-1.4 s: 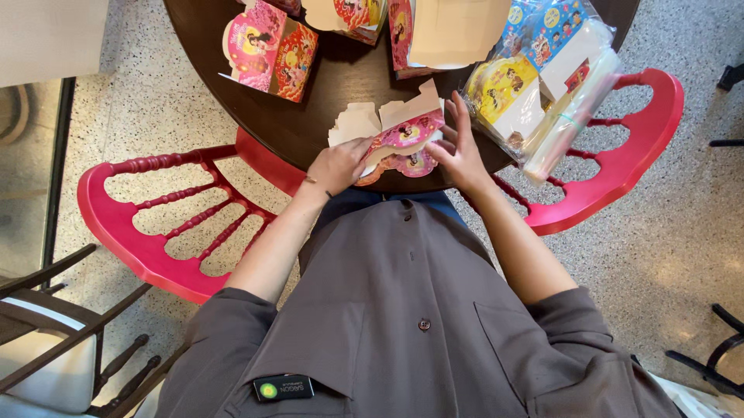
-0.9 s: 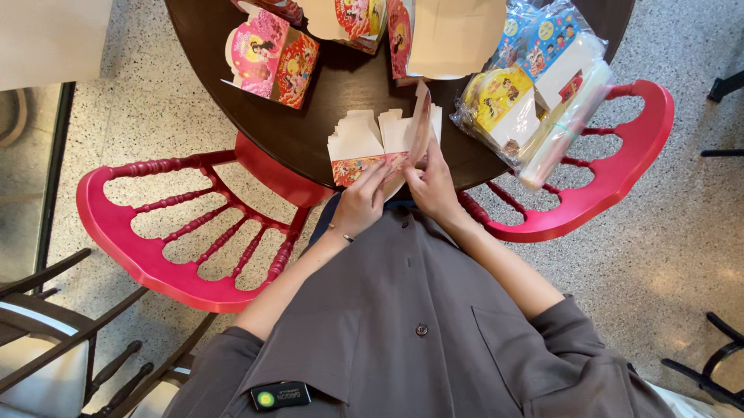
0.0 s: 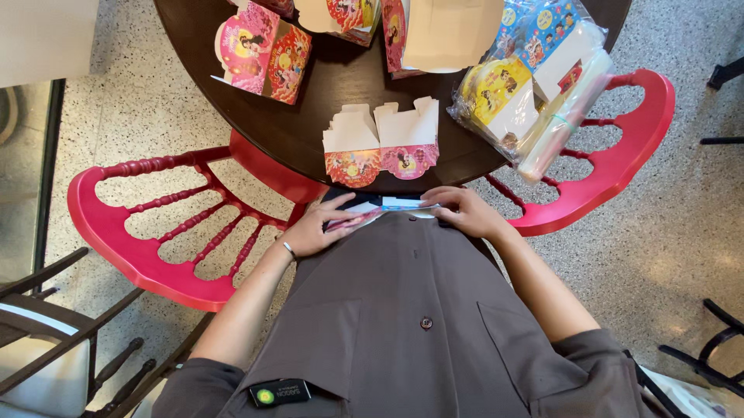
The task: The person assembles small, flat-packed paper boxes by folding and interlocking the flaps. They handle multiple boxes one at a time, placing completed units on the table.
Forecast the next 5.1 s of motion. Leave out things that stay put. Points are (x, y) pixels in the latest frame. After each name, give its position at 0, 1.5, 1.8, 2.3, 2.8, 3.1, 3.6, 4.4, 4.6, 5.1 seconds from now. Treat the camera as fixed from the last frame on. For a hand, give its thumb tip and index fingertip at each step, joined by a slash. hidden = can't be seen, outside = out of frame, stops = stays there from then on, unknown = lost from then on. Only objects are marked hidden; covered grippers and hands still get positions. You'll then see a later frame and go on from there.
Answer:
colorful cartoon paper box: (381, 210) (386, 120) (394, 154) (391, 154) (387, 154) (391, 150) (392, 142) stops
left hand: (351, 233)/(362, 216) (391, 157)/(405, 151) (369, 172)/(378, 150) (349, 153)/(358, 116) (356, 160)/(362, 137) (357, 148)/(366, 143) (375, 133)/(363, 109) (371, 158)/(354, 121) (380, 156)/(356, 115) (370, 132)/(350, 106)
right hand: (434, 213)/(423, 205) (405, 153)/(414, 122) (442, 143)/(431, 130) (418, 137)/(417, 121) (420, 155)/(411, 149) (426, 131)/(414, 131) (413, 131)/(419, 113) (425, 154)/(427, 131) (418, 145)/(424, 123) (410, 144)/(423, 115)

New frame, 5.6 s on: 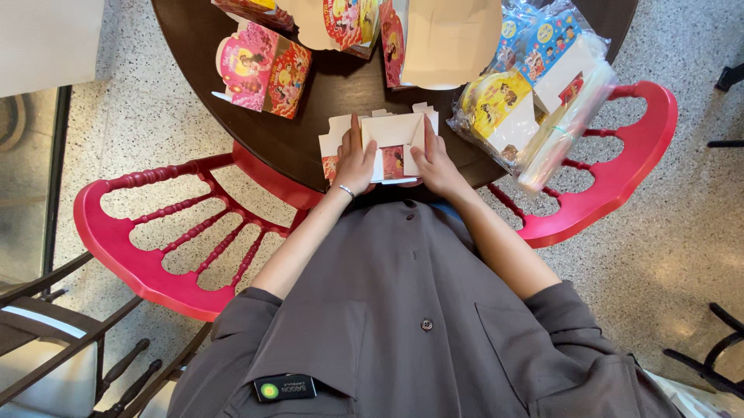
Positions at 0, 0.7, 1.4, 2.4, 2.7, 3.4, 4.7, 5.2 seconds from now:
left hand: (373, 144)/(352, 115) (376, 146)/(352, 103) (374, 151)/(349, 113) (367, 169)/(369, 131) (377, 159)/(373, 127) (385, 156)/(373, 123) (386, 153)/(374, 123) (394, 154)/(361, 114)
right hand: (411, 149)/(427, 114) (411, 143)/(430, 110) (430, 142)/(442, 117) (406, 182)/(402, 174) (403, 160)/(402, 170) (399, 155)/(409, 160) (403, 157)/(406, 138) (418, 146)/(433, 116)

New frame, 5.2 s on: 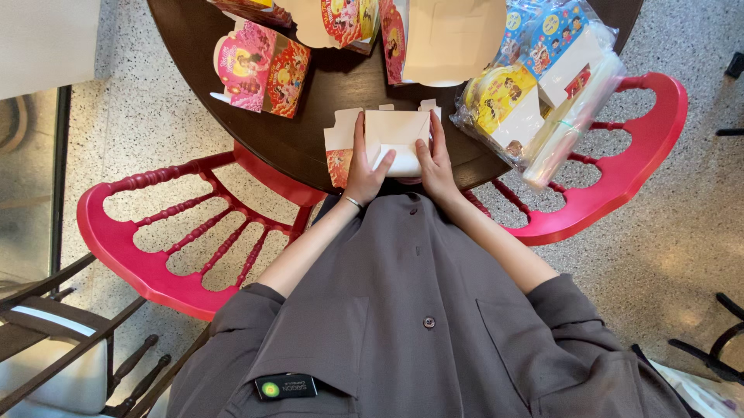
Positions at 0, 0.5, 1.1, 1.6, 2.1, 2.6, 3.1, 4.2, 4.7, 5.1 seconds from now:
colorful cartoon paper box: (396, 143) (394, 145) (408, 145) (424, 121) (359, 150) (346, 145) (157, 76) (189, 45) stops
colorful cartoon paper box: (338, 144) (338, 144) (338, 144) (338, 144) (338, 144) (338, 144) (338, 144) (338, 144) (338, 144) (385, 139)
left hand: (394, 151)/(360, 111) (389, 169)/(356, 123) (389, 168)/(361, 116) (364, 123)/(414, 110) (334, 155)/(337, 133) (348, 150)/(320, 124) (148, 111)/(142, 107) (320, 389)/(352, 368) (354, 401)/(395, 357) (376, 151)/(352, 145)
right hand: (419, 142)/(434, 111) (411, 149)/(437, 112) (451, 146)/(447, 116) (405, 135)/(396, 121) (366, 161)/(345, 153) (382, 173)/(373, 153) (360, 152)/(355, 127) (402, 166)/(399, 129) (405, 163)/(399, 126) (409, 168)/(400, 129)

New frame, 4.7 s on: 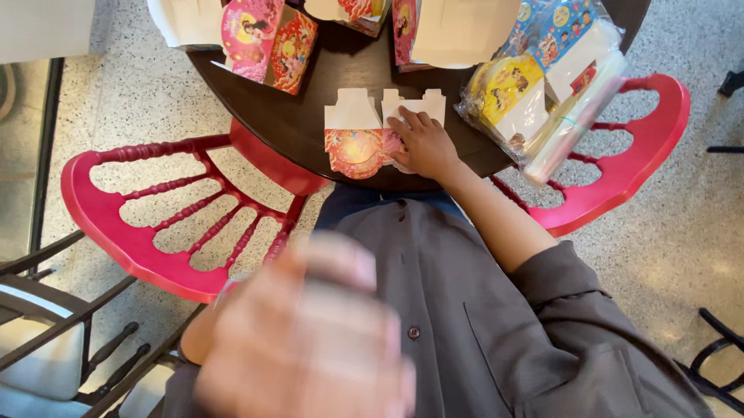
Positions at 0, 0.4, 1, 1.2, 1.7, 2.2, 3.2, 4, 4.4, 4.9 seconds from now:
colorful cartoon paper box: (381, 132) (377, 127) (362, 117) (357, 97) (366, 126) (354, 135) (378, 141) (385, 152) (387, 140) (389, 148)
left hand: (323, 368)/(367, 327) (366, 141)/(343, 133) (366, 134)/(336, 106) (372, 127)/(337, 86) (359, 152)/(374, 114) (331, 160)/(350, 146) (341, 159)/(309, 129) (366, 131)/(359, 101) (361, 127)/(364, 116) (370, 165)/(372, 139)
right hand: (394, 155)/(391, 117) (397, 160)/(391, 120) (399, 138)/(395, 131) (384, 138)/(376, 128) (379, 149)/(379, 107) (380, 169)/(371, 159) (424, 156)/(432, 115) (430, 139)/(421, 125) (415, 122)/(421, 84) (410, 142)/(402, 124)

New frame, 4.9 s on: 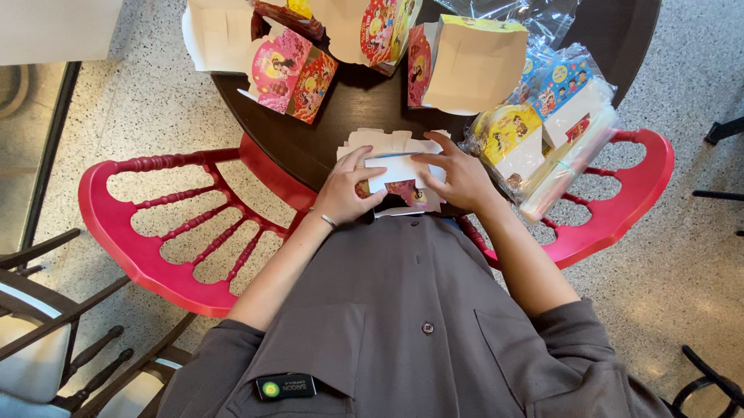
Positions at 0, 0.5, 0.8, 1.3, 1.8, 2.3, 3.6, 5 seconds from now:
colorful cartoon paper box: (401, 181) (403, 181) (407, 181) (402, 176) (392, 171) (400, 164) (399, 166) (395, 169)
left hand: (382, 196)/(386, 172) (384, 175)/(381, 167) (387, 159)/(388, 151) (366, 190)/(350, 148) (373, 170)/(354, 143) (383, 171)/(354, 134) (384, 167)/(355, 134) (392, 175)/(357, 133)
right hand: (422, 177)/(415, 160) (422, 174)/(423, 169) (416, 157)/(419, 147) (440, 176)/(440, 168) (426, 172)/(422, 163) (425, 181)/(431, 139) (416, 162)/(424, 132) (417, 166)/(428, 134)

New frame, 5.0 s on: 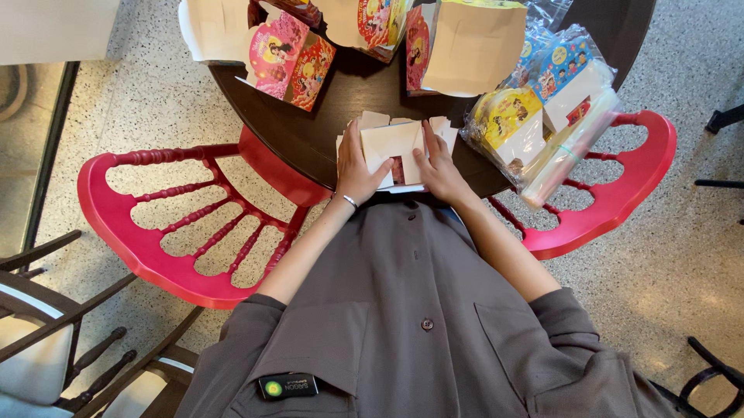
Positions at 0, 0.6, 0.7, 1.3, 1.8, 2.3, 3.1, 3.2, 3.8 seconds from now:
colorful cartoon paper box: (394, 157) (397, 164) (396, 161) (397, 159) (394, 141) stops
left hand: (391, 163)/(356, 120) (387, 167)/(357, 127) (387, 170)/(360, 130) (367, 164)/(351, 126) (387, 158)/(377, 121) (392, 156)/(384, 163) (390, 150)/(361, 120) stops
right hand: (417, 153)/(427, 121) (426, 166)/(430, 136) (417, 158)/(426, 129) (430, 187)/(430, 158) (408, 162)/(414, 170) (411, 155)/(410, 166) (406, 149)/(416, 149) (407, 147)/(426, 137) (411, 155)/(431, 118)

